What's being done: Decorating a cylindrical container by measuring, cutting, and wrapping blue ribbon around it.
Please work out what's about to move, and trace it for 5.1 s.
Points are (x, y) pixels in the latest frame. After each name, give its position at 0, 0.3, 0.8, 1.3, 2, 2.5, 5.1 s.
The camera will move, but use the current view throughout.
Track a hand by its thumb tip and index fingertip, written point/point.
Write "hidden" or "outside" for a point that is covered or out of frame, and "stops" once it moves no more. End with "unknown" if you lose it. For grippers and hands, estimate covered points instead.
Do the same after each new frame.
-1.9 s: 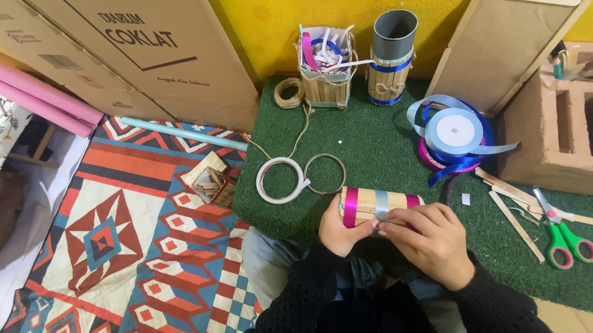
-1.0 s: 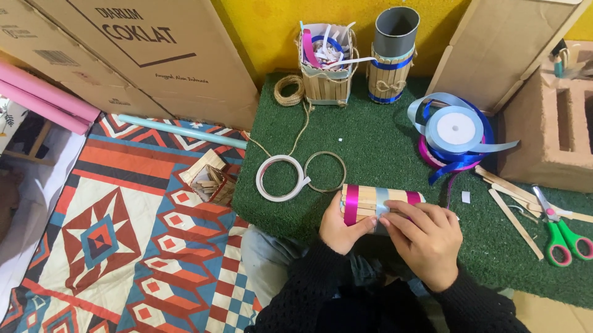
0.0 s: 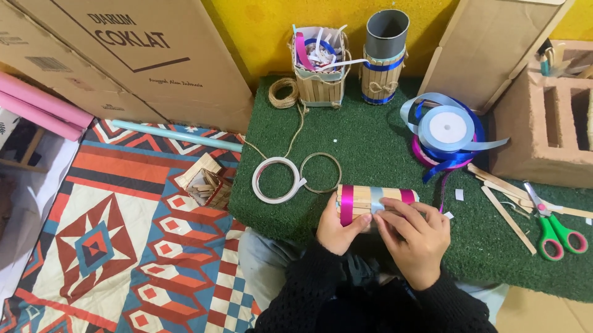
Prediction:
popsicle-stick cylinder container with pink ribbon bands: (376, 206) (376, 206) (378, 209) (379, 210) (391, 162) (379, 152) (385, 152)
dark blue satin ribbon: (448, 161) (448, 161) (448, 161) (448, 161) (448, 161) (448, 161) (452, 149)
left hand: (369, 215)/(356, 192) (369, 214)/(356, 192) (369, 216)/(356, 193) (370, 219)/(359, 194) (403, 169)/(393, 111) (404, 184)/(376, 138) unknown
right hand: (380, 209)/(382, 216) (380, 210)/(381, 216) (381, 214)/(410, 188) (382, 220)/(406, 191) (375, 198)/(402, 139) (373, 195)/(402, 133) (446, 158)/(459, 141)

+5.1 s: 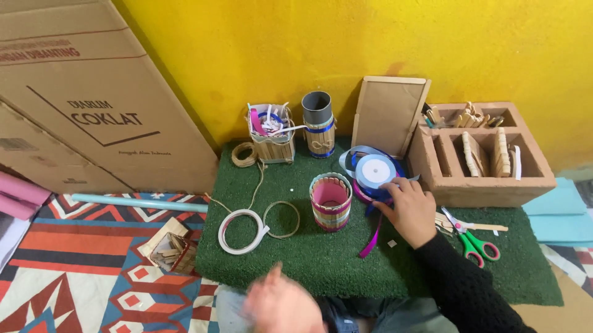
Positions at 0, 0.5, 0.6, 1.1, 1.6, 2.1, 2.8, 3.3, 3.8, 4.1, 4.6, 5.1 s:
popsicle-stick cylinder container with pink ribbon bands: (331, 202) (329, 193) (323, 183) stops
dark blue satin ribbon: (377, 194) (380, 181) (378, 178) (367, 221) (332, 213) (326, 237) (320, 245) (314, 249) (322, 251) (317, 258) (308, 263) (318, 254)
light blue ribbon spool: (375, 171) (375, 171) (375, 171) (375, 171) (369, 171) (437, 117) (391, 157) (399, 158) stops
right hand: (377, 202)/(383, 188) (398, 175)/(396, 172) (405, 168)/(403, 166) (388, 255)/(380, 246) (370, 193)/(378, 154) (417, 145)/(435, 93) (391, 171)/(385, 140) (330, 254)/(319, 230) (323, 279)/(317, 272) (398, 240)/(385, 237) (383, 284)/(374, 276) (424, 275)/(418, 271)

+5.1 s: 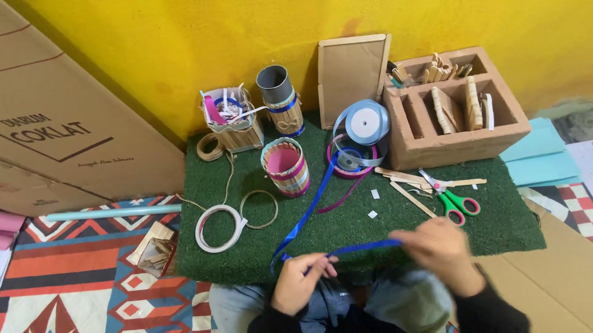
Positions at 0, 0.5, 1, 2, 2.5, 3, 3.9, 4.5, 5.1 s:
dark blue satin ribbon: (295, 236) (309, 215) (301, 222) (293, 227) (293, 230) stops
green and pink scissors: (448, 197) (448, 198) (385, 278) (342, 270) (342, 283) (341, 246) (363, 248) (366, 233) (365, 242)
left hand: (326, 257)/(335, 270) (322, 233)/(333, 225) (326, 238)/(335, 226) (323, 241)/(333, 245) (332, 248)/(339, 258) (328, 247)/(336, 255) (322, 241)/(326, 239) (353, 255)/(351, 251) (350, 255)/(346, 257)
right hand: (402, 239)/(395, 236) (453, 217)/(460, 198) (389, 316)/(379, 262) (362, 277)/(345, 259) (337, 279)/(330, 242) (347, 262)/(348, 263) (364, 244)/(352, 261) (362, 243)/(347, 243) (361, 251)/(348, 246)

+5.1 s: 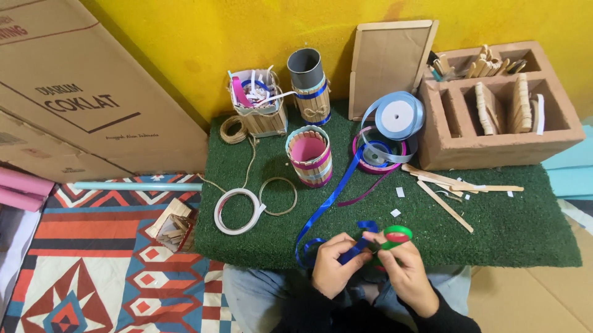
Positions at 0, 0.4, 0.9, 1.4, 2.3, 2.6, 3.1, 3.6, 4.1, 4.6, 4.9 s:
dark blue satin ribbon: (310, 225) (309, 224) (314, 220) (319, 214) (313, 219) (315, 216) (314, 218) (313, 219) (313, 219) (340, 222) (343, 262)
green and pink scissors: (389, 242) (386, 241) (435, 198) (442, 195) stops
teal pencil: (435, 74) (435, 74) (435, 74) (440, 65) (385, 253) (344, 226) (344, 226) (356, 219) (361, 218) (350, 246) (359, 241)
left hand: (370, 253)/(366, 254) (371, 253)/(364, 251) (352, 239)/(356, 235) (347, 233)/(354, 229) (379, 250)/(376, 241) (346, 225)/(351, 224) (348, 234)/(357, 227) (350, 231)/(358, 238) (345, 229)/(359, 232) (344, 221)/(351, 217) (348, 234)/(350, 230)
right hand: (382, 250)/(368, 243) (376, 253)/(365, 241) (423, 217)/(417, 217) (458, 80)/(452, 70) (353, 223)/(353, 220) (370, 237)/(371, 233) (371, 243)/(346, 234) (372, 238)/(360, 218) (378, 235)/(363, 220) (372, 254)/(353, 245) (375, 249)/(354, 237)

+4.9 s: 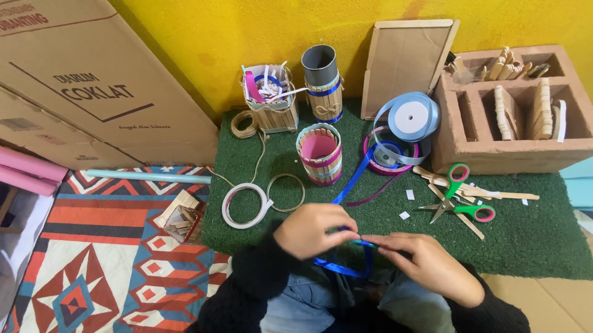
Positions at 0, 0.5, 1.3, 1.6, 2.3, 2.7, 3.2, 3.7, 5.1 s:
dark blue satin ribbon: (347, 264) (357, 226) (349, 231) (356, 249) (352, 234) (350, 235) (349, 258) (352, 256) (323, 218)
teal pencil: (365, 243) (368, 219) (358, 250) (364, 240) (361, 234) (360, 234) (360, 233) (361, 229) (359, 237)
left hand: (355, 236)/(356, 232) (347, 232)/(350, 235) (348, 222)/(351, 222) (340, 241)/(352, 250) (332, 236)/(340, 239) (342, 236)/(335, 239) (370, 263)/(368, 234) (367, 246)/(371, 242) (363, 244)/(367, 242)
right hand: (380, 252)/(360, 238) (390, 239)/(373, 220) (385, 260)/(362, 245) (389, 253)/(367, 238) (385, 251)/(368, 234) (384, 251)/(367, 234) (386, 252)/(368, 234) (385, 248)/(367, 227) (380, 243)/(370, 233)

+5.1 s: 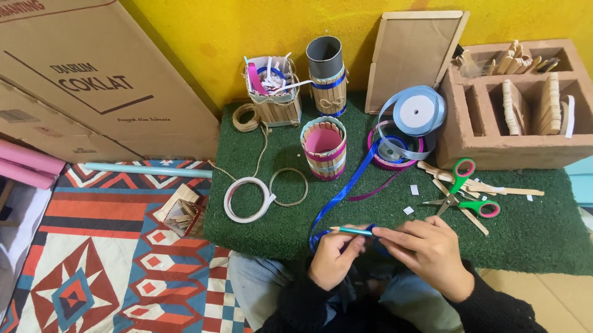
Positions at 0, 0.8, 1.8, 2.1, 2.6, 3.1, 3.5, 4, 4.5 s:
teal pencil: (363, 232) (363, 237) (362, 239) (356, 235) (354, 227) (353, 227) (356, 231) (366, 220) (349, 217)
left hand: (366, 239)/(370, 237) (369, 244)/(371, 234) (360, 241)/(350, 214) (362, 240)/(356, 227) (357, 230)/(348, 216) (357, 229)/(354, 220) (360, 233)/(359, 222) (365, 231)/(360, 226) (349, 223)/(345, 222)
right hand: (384, 238)/(374, 228) (375, 245)/(378, 237) (371, 248)/(363, 227) (370, 247)/(362, 229) (366, 238)/(367, 223) (362, 249)/(359, 217) (369, 228)/(373, 231) (367, 228)/(365, 230) (377, 238)/(372, 233)

